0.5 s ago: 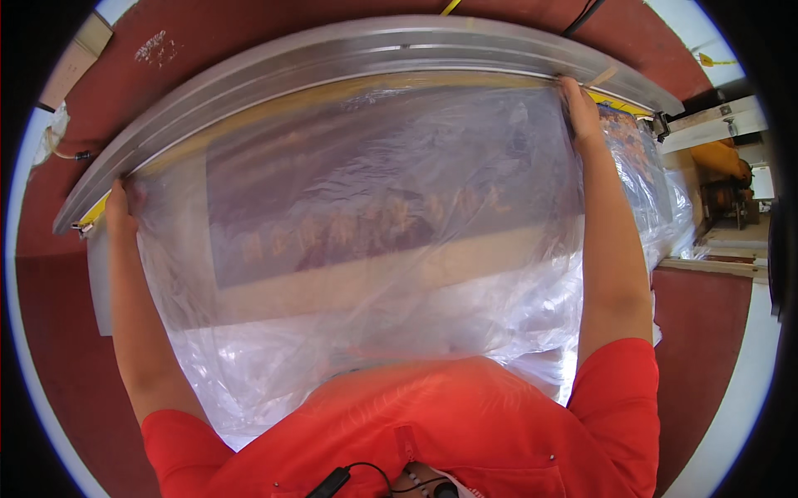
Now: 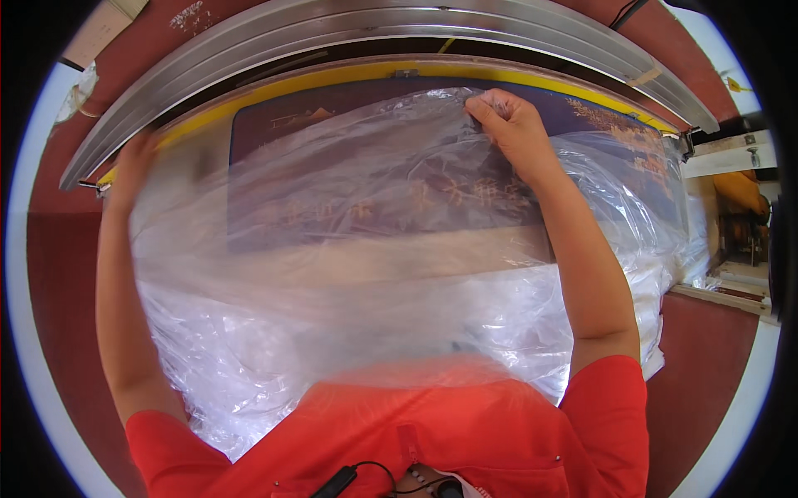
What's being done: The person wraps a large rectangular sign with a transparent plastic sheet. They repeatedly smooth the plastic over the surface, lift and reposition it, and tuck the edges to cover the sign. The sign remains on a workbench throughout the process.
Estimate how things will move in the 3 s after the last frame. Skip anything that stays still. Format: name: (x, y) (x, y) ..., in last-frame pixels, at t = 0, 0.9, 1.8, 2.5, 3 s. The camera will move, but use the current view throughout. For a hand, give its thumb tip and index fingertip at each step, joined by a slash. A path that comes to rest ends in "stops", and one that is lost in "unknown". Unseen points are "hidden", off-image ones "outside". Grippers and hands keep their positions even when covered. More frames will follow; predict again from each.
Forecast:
transparent plastic sheet: (355, 243) (352, 236) (319, 282) (352, 217) (362, 209)
left hand: (155, 142)/(155, 136) (125, 253)/(124, 263) (111, 365)/(114, 367) (119, 167)/(125, 173) (130, 156)/(132, 171)
right hand: (469, 107)/(471, 117) (489, 198)/(503, 138) (447, 108)/(466, 88) (569, 72)/(568, 82) (581, 79)/(563, 89)

